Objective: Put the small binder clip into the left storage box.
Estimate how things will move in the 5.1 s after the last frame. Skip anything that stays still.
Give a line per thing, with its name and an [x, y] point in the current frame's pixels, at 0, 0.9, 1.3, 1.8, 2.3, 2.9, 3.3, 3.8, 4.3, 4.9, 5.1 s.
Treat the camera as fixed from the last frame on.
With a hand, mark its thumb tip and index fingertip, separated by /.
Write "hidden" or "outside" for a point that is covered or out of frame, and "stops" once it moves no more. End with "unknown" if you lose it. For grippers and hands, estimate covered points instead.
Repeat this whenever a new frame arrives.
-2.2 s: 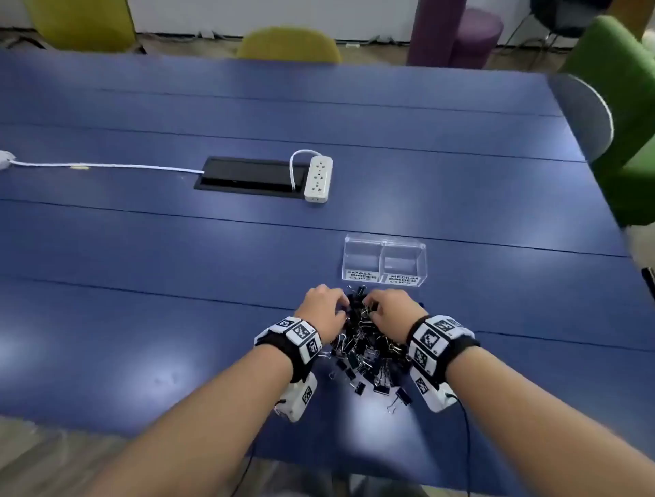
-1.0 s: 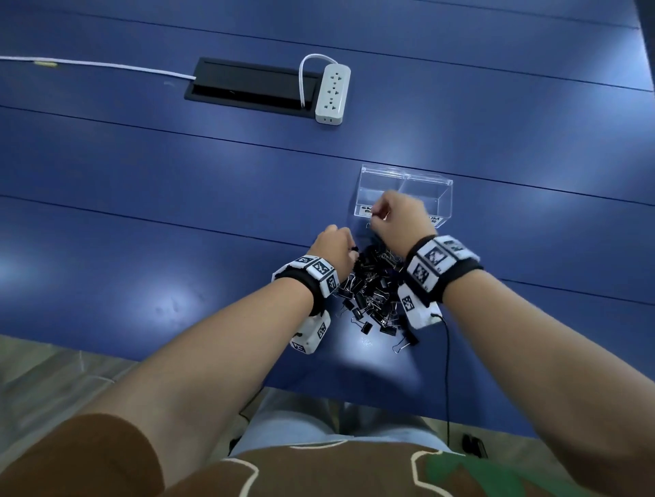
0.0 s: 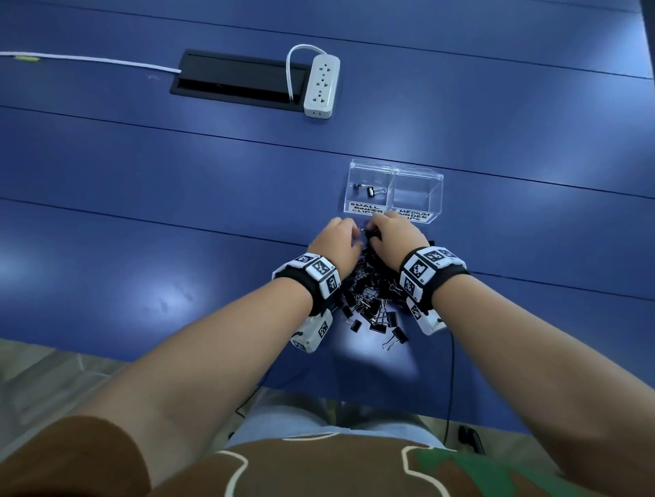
small black binder clip: hidden hidden [336, 234] [331, 242] [326, 250] [367, 186] [360, 187] [352, 188] stops
small black binder clip: hidden hidden hidden [350, 252] [379, 188] hidden hidden hidden hidden hidden hidden
left hand: [359, 240]/[357, 235] [356, 249]/[362, 241] [334, 235]/[331, 233] [323, 240]/[323, 236] [330, 251]/[321, 246] [360, 187]/[364, 184] [355, 209]/[359, 202] [343, 248]/[339, 246] [328, 258]/[329, 248] [320, 256]/[326, 253] [330, 277]/[333, 264]
right hand: [376, 236]/[369, 228] [394, 238]/[396, 242] [392, 243]/[387, 243] [352, 253]/[353, 248] [382, 189]/[382, 189] [372, 260]/[366, 263] [372, 261]/[370, 260] [367, 268]/[365, 262] [345, 263]/[353, 251] [372, 236]/[370, 242] [359, 261]/[359, 258]

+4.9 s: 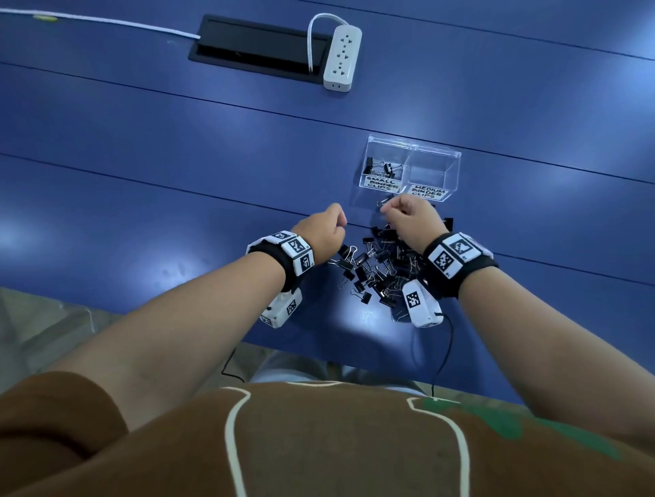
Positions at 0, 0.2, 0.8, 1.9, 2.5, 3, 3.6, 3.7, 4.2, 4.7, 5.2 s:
small black binder clip: hidden [345, 248] [343, 242] [390, 163] hidden hidden hidden hidden hidden hidden hidden
small black binder clip: hidden hidden hidden hidden [333, 261] [339, 238] [365, 207] [367, 183] [384, 171] hidden hidden
small black binder clip: hidden hidden hidden hidden [388, 228] [380, 246] [397, 160] hidden hidden hidden hidden
left hand: [335, 227]/[340, 225] [344, 248]/[347, 236] [344, 247]/[342, 236] [382, 163]/[398, 152] [327, 263]/[333, 250] [333, 241]/[333, 240] [355, 201]/[365, 204] [364, 181]/[372, 181] [373, 174]/[384, 175] [355, 263]/[345, 247] [333, 233]/[339, 224]
right hand: [388, 210]/[385, 215] [373, 234]/[372, 232] [375, 217]/[382, 225] [381, 231]/[384, 223] [388, 225]/[392, 236] [377, 247]/[380, 239] [402, 157]/[398, 156] [402, 159]/[396, 152] [387, 261]/[385, 261] [364, 255]/[357, 244] [362, 267]/[360, 259]

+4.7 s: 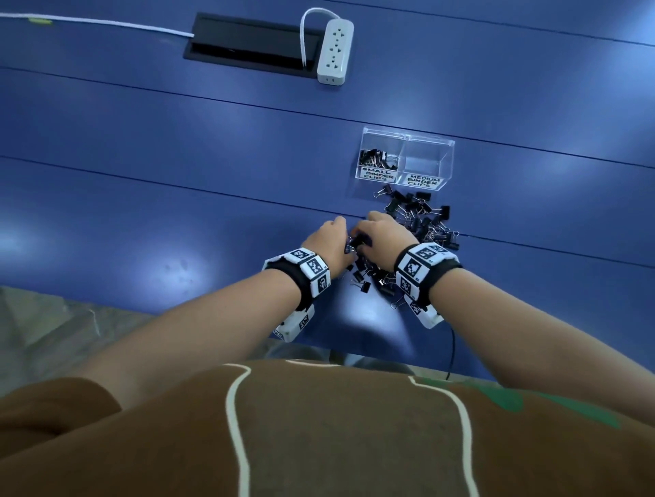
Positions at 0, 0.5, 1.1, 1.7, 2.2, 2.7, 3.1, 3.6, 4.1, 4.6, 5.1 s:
small black binder clip: hidden hidden hidden hidden [371, 270] [372, 217] [382, 155] hidden hidden hidden hidden
small black binder clip: hidden [344, 267] [344, 267] [344, 267] [349, 239] [354, 210] [358, 186] [386, 156] hidden hidden hidden
medium black binder clip: hidden [339, 217] hidden hidden [326, 221] stops
left hand: [353, 253]/[343, 237] [331, 224]/[337, 215] [342, 239]/[343, 238] [347, 237]/[344, 238] [339, 263]/[345, 256] [338, 245]/[342, 240] [354, 191]/[361, 188] [373, 156]/[387, 155] [375, 260]/[374, 252] [367, 254]/[363, 249] [349, 217]/[355, 221]
right hand: [362, 245]/[355, 234] [361, 256]/[358, 248] [360, 275]/[353, 263] [391, 222]/[382, 229] [364, 278]/[366, 264] [373, 226]/[378, 226] [391, 154]/[387, 143] [407, 246]/[400, 244] [389, 262]/[385, 252] [382, 252]/[386, 255] [374, 252]/[376, 243]

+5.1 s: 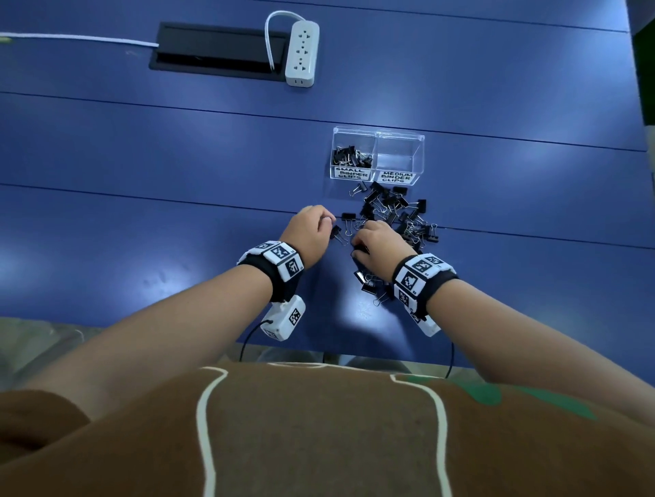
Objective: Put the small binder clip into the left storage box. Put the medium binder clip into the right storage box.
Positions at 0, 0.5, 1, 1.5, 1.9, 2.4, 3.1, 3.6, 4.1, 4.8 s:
small black binder clip: hidden hidden hidden hidden hidden [368, 228] [361, 147] hidden hidden hidden
left hand: [325, 217]/[332, 221] [341, 227]/[349, 230] [346, 242]/[346, 244] [332, 232]/[338, 236] [344, 227]/[348, 220] [366, 220]/[360, 216] [335, 165]/[334, 163] [361, 144]/[361, 146] [360, 265]/[360, 259] [383, 272]/[367, 259]
right hand: [353, 251]/[355, 241] [414, 207]/[406, 212] [385, 243]/[376, 240] [360, 252]/[367, 245] [374, 257]/[378, 257] [361, 254]/[371, 242] [367, 149]/[359, 147] [397, 257]/[390, 258] [397, 266]/[393, 265] [390, 266]/[392, 258]

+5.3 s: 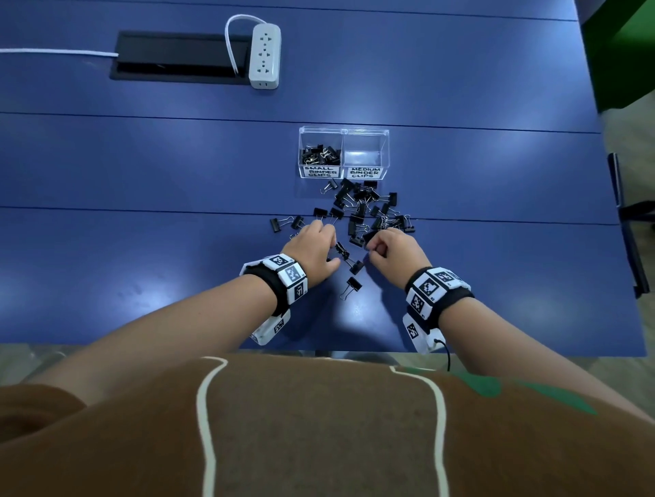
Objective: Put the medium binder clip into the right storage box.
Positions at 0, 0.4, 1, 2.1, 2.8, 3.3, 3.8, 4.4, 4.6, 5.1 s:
small black binder clip: hidden [343, 246] [338, 233] [324, 147] hidden hidden hidden hidden hidden hidden
small black binder clip: hidden hidden hidden hidden [410, 228] [392, 236] [412, 229] [403, 227] [402, 227] [401, 232]
left hand: [337, 258]/[331, 246] [336, 251]/[339, 240] [337, 238]/[337, 232] [324, 150]/[322, 137] [378, 231]/[376, 224] [354, 219]/[353, 214] [363, 225]/[364, 234] [374, 233]/[372, 230] [387, 227]/[380, 217] [379, 230]/[370, 220]
right hand: [373, 252]/[370, 251] [349, 253]/[356, 256] [342, 238]/[343, 234] [389, 255]/[394, 251] [425, 247]/[415, 242] [389, 241]/[398, 235] [413, 233]/[423, 234] [410, 219]/[409, 220] [413, 222]/[412, 226] [398, 234]/[400, 230]

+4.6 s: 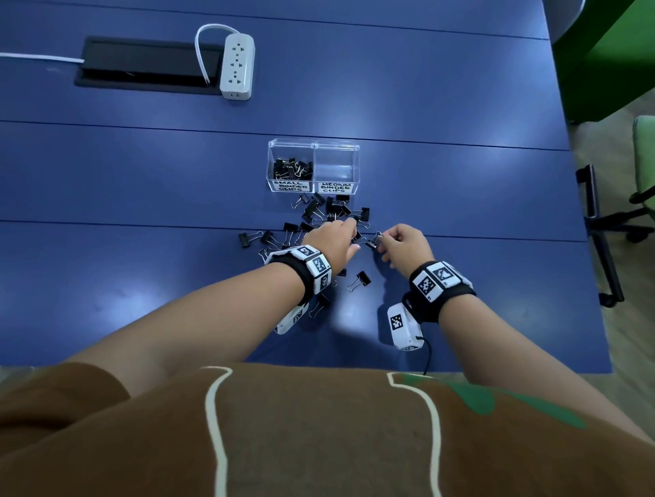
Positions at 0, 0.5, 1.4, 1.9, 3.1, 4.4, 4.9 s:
small black binder clip: hidden [346, 244] [267, 189] [287, 159] hidden hidden hidden
medium black binder clip: hidden hidden hidden hidden hidden [343, 237] [329, 160]
left hand: [357, 243]/[350, 233] [349, 246]/[340, 236] [267, 188]/[270, 189] [284, 165]/[288, 152] [303, 215]/[293, 207] [330, 237]/[332, 228] [302, 216]/[302, 214]
right hand: [383, 238]/[382, 243] [368, 250]/[371, 246] [304, 162]/[291, 154] [335, 239]/[329, 234] [337, 219]/[332, 206] [347, 239]/[347, 236] [333, 160]/[324, 155]

